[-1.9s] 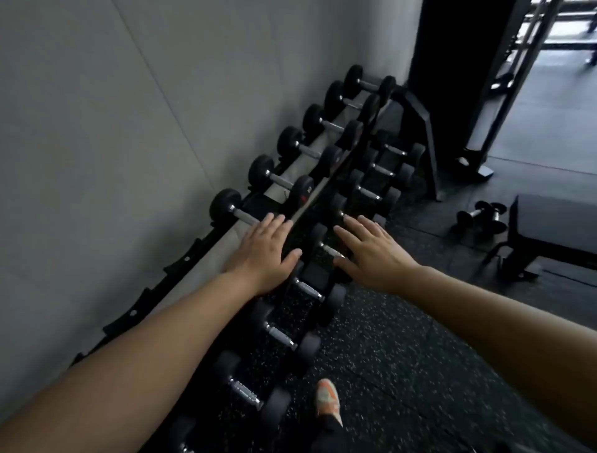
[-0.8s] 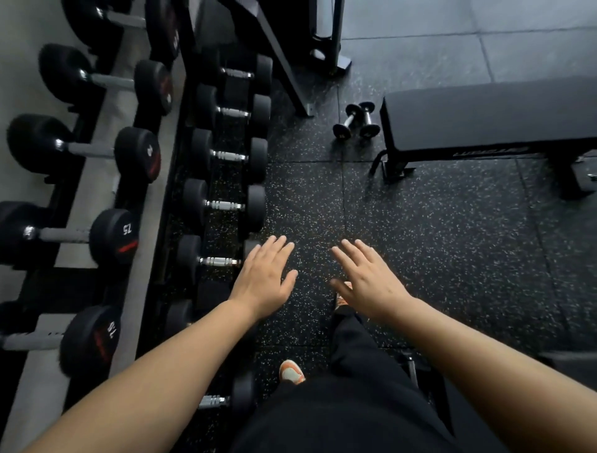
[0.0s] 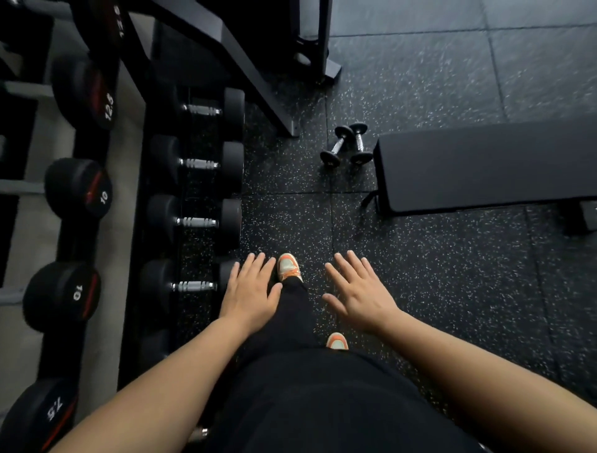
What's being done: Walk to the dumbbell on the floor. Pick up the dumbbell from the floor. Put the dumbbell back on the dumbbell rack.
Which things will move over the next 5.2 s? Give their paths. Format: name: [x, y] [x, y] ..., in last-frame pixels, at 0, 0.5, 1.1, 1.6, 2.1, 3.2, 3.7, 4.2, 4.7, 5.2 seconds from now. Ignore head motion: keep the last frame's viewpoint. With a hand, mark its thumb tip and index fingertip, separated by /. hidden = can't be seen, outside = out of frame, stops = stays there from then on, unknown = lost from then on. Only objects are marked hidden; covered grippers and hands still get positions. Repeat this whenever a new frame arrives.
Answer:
small black dumbbell with thin ends: [338, 147] [338, 147] [338, 147] [338, 147] [338, 147] [331, 139] [335, 99] [347, 53] [365, 59] [390, 163]
small black dumbbell with thin ends: [359, 143] [359, 143] [359, 143] [359, 143] [359, 145] [360, 149] [370, 119] [386, 88] [369, 121] [351, 238]
left hand: [278, 282]/[270, 255] [282, 170]/[280, 154] [329, 105]/[326, 97] [334, 114]/[335, 110] [343, 139]/[336, 139] [337, 120]/[333, 138] [344, 73]/[339, 95] [370, 20]/[355, 54] [407, 31]/[376, 65] [443, 165]/[395, 173]
right hand: [325, 293]/[329, 262] [337, 168]/[348, 158] [365, 99]/[369, 95] [363, 106]/[368, 103] [356, 140]/[361, 143] [360, 129]/[356, 143] [376, 91]/[367, 111] [404, 53]/[387, 70] [407, 93]/[380, 105] [400, 243]/[371, 231]

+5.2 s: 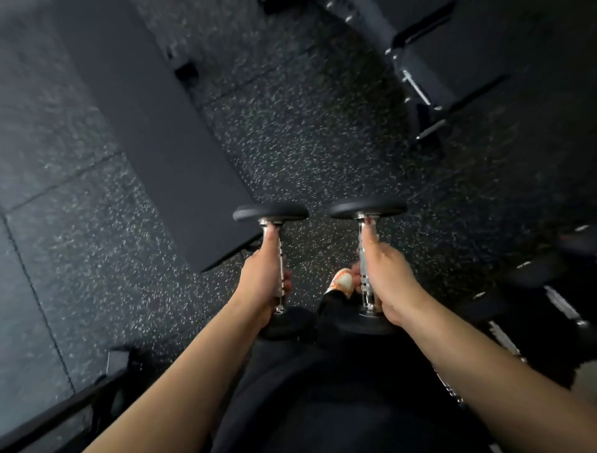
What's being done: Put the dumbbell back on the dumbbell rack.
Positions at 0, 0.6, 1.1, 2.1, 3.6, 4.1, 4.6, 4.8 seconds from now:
small black dumbbell with thin ends: [278, 266] [505, 133] outside outside outside outside outside outside
small black dumbbell with thin ends: [367, 265] [547, 194] outside outside outside outside outside outside
left hand: [272, 219]/[288, 257] [558, 74]/[521, 133] outside outside outside outside outside outside
right hand: [366, 222]/[352, 250] outside/[573, 158] outside outside outside outside outside outside

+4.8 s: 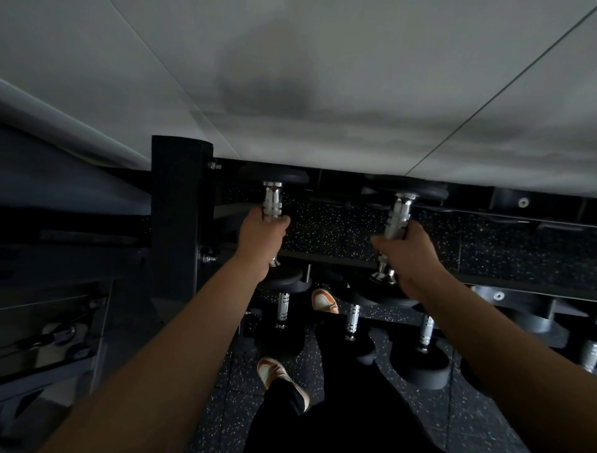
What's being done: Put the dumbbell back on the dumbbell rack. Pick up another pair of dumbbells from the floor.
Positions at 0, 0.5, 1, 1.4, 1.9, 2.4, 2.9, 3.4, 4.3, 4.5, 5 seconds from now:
black dumbbell with thick ends: [176, 340] [176, 340] [176, 340] [176, 340] [176, 340] [176, 340] [176, 340] [184, 340] [171, 354] [169, 355] [156, 386]
black dumbbell with thick ends: [179, 314] [179, 314] [179, 314] [179, 314] [179, 314] [179, 314] [179, 314] [187, 310] [187, 317] [185, 323] [181, 352]
left hand: [286, 220]/[282, 215] [286, 227]/[270, 205] [198, 310]/[178, 282] outside outside [83, 418]/[74, 411] [160, 353]/[154, 347] [178, 329]/[176, 327] [160, 344]/[157, 345] [160, 345]/[157, 345] [144, 374]/[145, 373]
right hand: [373, 236]/[387, 227] [368, 237]/[398, 223] [246, 307]/[275, 250] outside/[115, 407] outside/[59, 438] [106, 391]/[110, 361] [169, 339]/[171, 321] [184, 312]/[181, 300] [173, 319]/[182, 309] [174, 325]/[180, 316] [167, 351]/[175, 345]

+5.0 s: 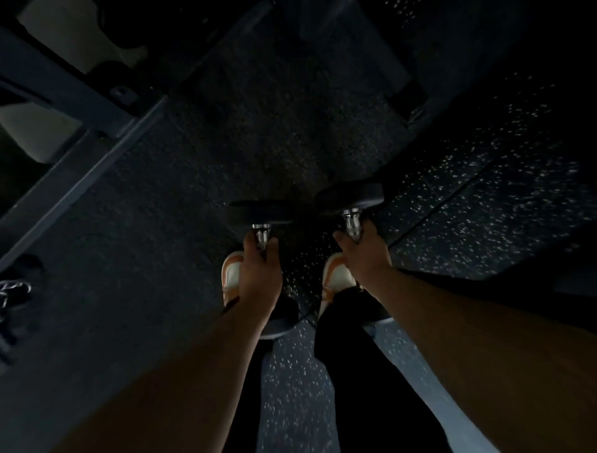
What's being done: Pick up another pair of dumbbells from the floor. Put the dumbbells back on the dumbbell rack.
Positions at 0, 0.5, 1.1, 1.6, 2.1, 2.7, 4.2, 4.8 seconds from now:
black dumbbell with thick ends: [265, 267] [297, 380] hidden hidden hidden hidden hidden hidden
black dumbbell with thick ends: [359, 252] outside hidden hidden hidden hidden hidden hidden
left hand: [270, 239]/[262, 233] [359, 348]/[315, 278] unknown
right hand: [333, 230]/[348, 229] [561, 393]/[541, 369] unknown

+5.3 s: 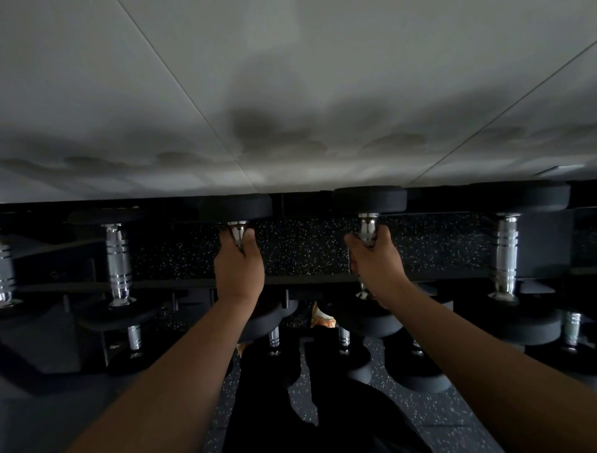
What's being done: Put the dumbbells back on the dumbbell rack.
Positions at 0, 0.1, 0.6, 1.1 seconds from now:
left hand: [246, 231]/[240, 228] [246, 231]/[242, 229] [246, 231]/[239, 231] [247, 253]/[239, 246]
right hand: [347, 233]/[361, 238] [348, 233]/[361, 239] [349, 235]/[363, 238] [343, 253]/[369, 233]

